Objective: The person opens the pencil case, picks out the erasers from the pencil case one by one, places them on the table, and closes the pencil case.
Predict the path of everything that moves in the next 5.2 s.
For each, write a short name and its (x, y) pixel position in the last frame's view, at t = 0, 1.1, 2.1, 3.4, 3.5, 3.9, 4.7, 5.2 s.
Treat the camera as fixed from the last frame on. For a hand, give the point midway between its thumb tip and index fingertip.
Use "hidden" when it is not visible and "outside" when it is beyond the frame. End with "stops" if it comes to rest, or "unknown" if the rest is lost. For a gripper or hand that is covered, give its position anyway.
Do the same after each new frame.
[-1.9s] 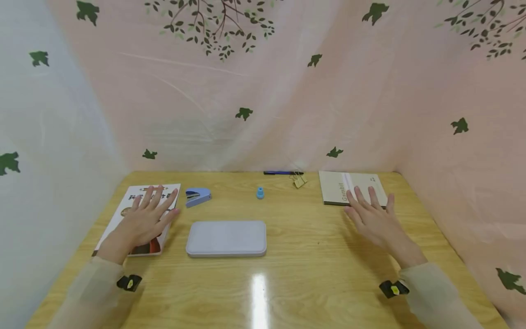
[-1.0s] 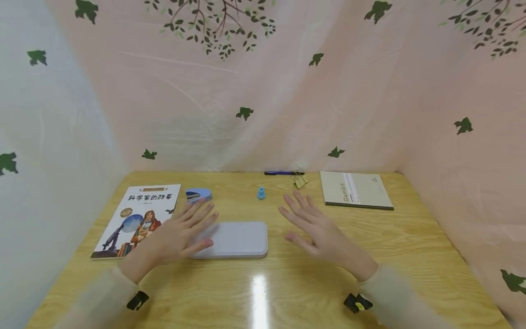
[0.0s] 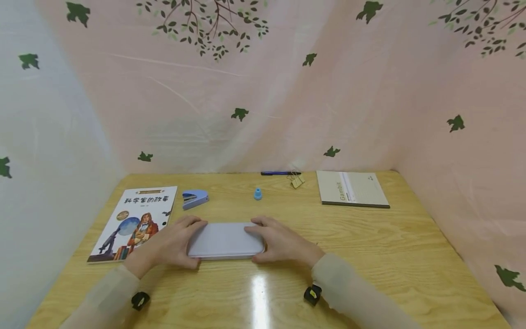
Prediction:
white eraser: hidden hidden (246, 235) (246, 235) (246, 235) (246, 235) (267, 231) (295, 221)
left hand: (206, 240) (205, 239) (197, 229) stops
right hand: (249, 243) (248, 238) (261, 204) (249, 237) (249, 237) (249, 236) (270, 232) (298, 222)

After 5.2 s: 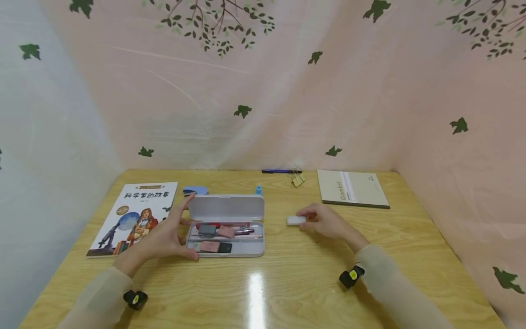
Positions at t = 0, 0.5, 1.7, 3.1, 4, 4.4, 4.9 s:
pink eraser: (226, 232) (226, 232) (226, 232) (226, 233) (288, 219) (322, 218) (324, 222)
right hand: (299, 221) (305, 221) (246, 231) (228, 234) (289, 219) (325, 217) (326, 219)

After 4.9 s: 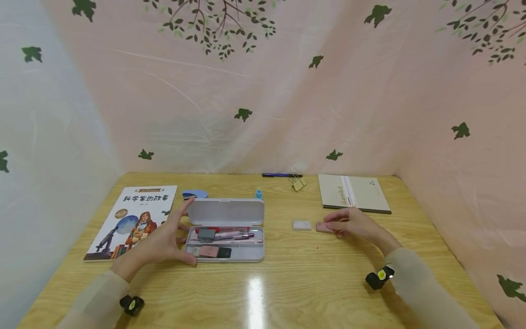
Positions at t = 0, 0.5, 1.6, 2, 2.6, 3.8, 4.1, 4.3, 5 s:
dark gray eraser: (206, 235) (206, 235) (206, 235) (206, 235) (206, 234) (207, 238) (212, 237) (216, 233) (263, 227)
right hand: (327, 223) (327, 220) (231, 239) (211, 239) (210, 239) (211, 238) (215, 237) (219, 232) (269, 227)

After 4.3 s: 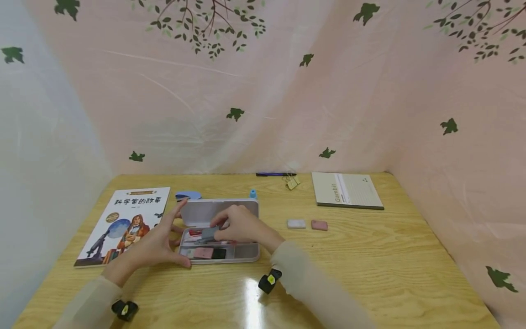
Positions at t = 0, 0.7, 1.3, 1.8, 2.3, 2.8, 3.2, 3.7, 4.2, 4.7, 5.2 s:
dark gray eraser: (210, 234) (257, 227) (327, 224) (342, 229) stops
right hand: (213, 233) (263, 226) (332, 225) (346, 229) (346, 221) (289, 228) (229, 247) (208, 252) (204, 256) (200, 256) (214, 250)

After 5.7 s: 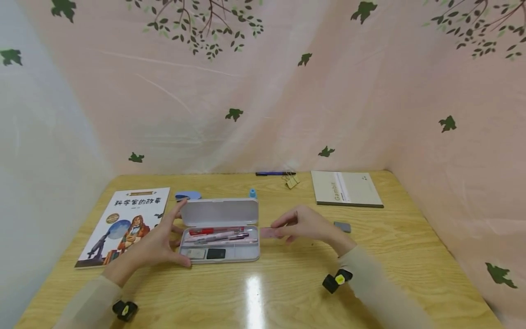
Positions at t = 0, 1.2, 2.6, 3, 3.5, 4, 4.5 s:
pink eraser: (270, 233) (299, 241) stops
light gray eraser: (196, 254) (196, 254) (196, 254) (195, 255) (195, 256) (195, 254) (233, 247)
right hand: (274, 232) (305, 236) (201, 255) (199, 255) (198, 256) (199, 251) (238, 242)

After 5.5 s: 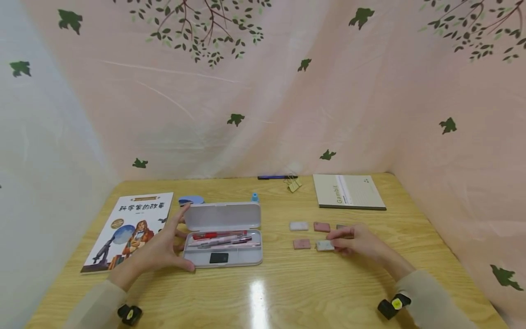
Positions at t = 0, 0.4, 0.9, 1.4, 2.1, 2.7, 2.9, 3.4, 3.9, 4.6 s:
black eraser: (219, 258) (219, 258) (219, 258) (219, 258) (219, 258) (215, 259) (216, 258) (216, 257) (252, 257) (333, 257)
right hand: (329, 240) (329, 240) (328, 235) (279, 235) (225, 253) (217, 256) (217, 259) (219, 256) (257, 253) (338, 251)

